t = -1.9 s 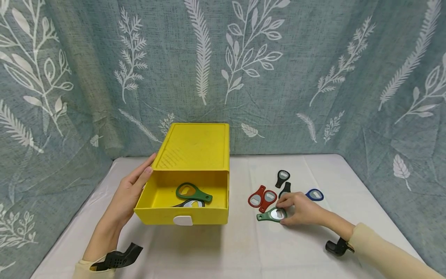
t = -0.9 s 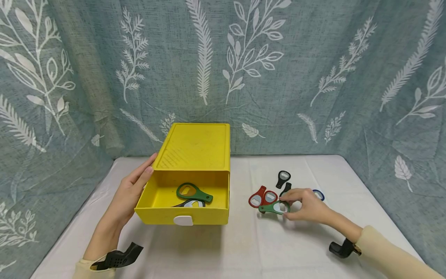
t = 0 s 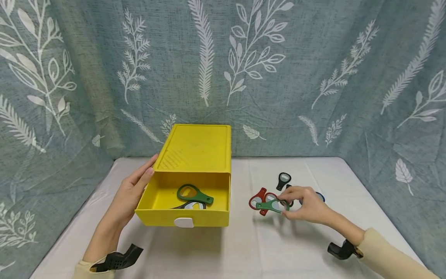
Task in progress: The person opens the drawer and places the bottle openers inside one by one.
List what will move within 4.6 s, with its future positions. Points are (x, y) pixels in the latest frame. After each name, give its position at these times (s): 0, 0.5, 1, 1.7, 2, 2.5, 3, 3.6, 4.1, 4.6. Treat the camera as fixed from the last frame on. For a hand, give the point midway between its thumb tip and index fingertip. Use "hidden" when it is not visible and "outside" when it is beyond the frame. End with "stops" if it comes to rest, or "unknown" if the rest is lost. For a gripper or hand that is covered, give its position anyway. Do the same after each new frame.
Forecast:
green bottle opener: (273, 205) (272, 197) (267, 183) (246, 168) (226, 173) (208, 181) (203, 180) (203, 203) stops
right hand: (270, 204) (270, 196) (266, 185) (248, 172) (228, 178) (208, 184) (203, 183) (214, 184) (215, 204) (188, 222)

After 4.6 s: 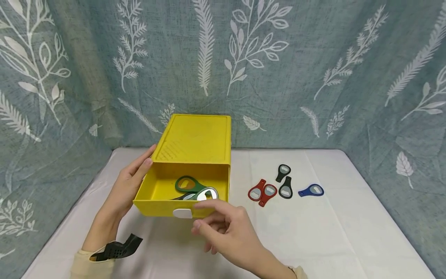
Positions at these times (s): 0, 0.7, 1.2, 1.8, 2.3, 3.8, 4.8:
yellow drawer with white handle: (183, 195) (183, 195) (183, 194) (183, 193) (184, 189) (188, 178) (189, 173)
right hand: (186, 215) (177, 218) (177, 209) (176, 208) (177, 202) (182, 178) (183, 172)

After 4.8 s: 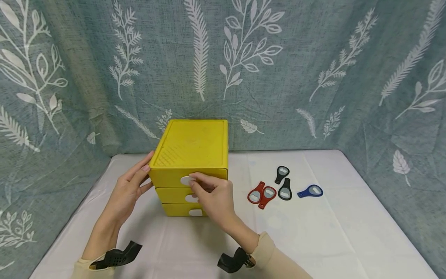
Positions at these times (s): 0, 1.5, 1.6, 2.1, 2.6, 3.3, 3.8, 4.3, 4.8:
right hand: (181, 178) (186, 195) (188, 196) (187, 198) (187, 196) (187, 196) (185, 196) (185, 197) (185, 204)

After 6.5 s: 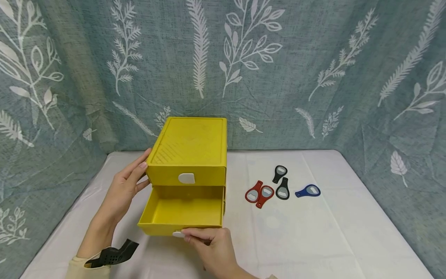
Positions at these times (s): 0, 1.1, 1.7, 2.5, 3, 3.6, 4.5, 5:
right hand: (176, 232) (225, 240) (250, 199) (256, 189) (256, 192) (256, 192) (260, 196) (262, 193)

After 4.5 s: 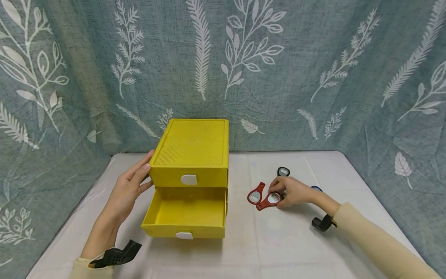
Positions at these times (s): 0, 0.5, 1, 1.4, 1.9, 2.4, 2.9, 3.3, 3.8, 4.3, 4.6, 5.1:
red bottle opener: (270, 201) (273, 196) (275, 197) (273, 190) (260, 186) (240, 186) (207, 196) (202, 195) (190, 199) (186, 201) (187, 221) (187, 221)
right hand: (262, 198) (264, 194) (266, 195) (265, 190) (253, 188) (234, 187) (203, 196) (197, 196) (187, 199) (182, 201) (184, 203) (190, 200)

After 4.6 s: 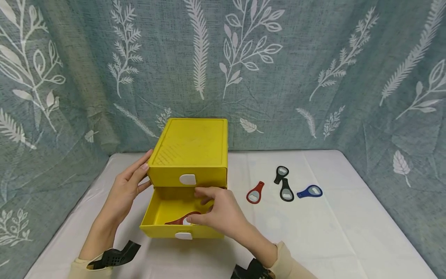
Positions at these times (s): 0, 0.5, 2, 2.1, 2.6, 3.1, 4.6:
right hand: (183, 203) (189, 199) (246, 169) (247, 170) (250, 179) (250, 185) (247, 189)

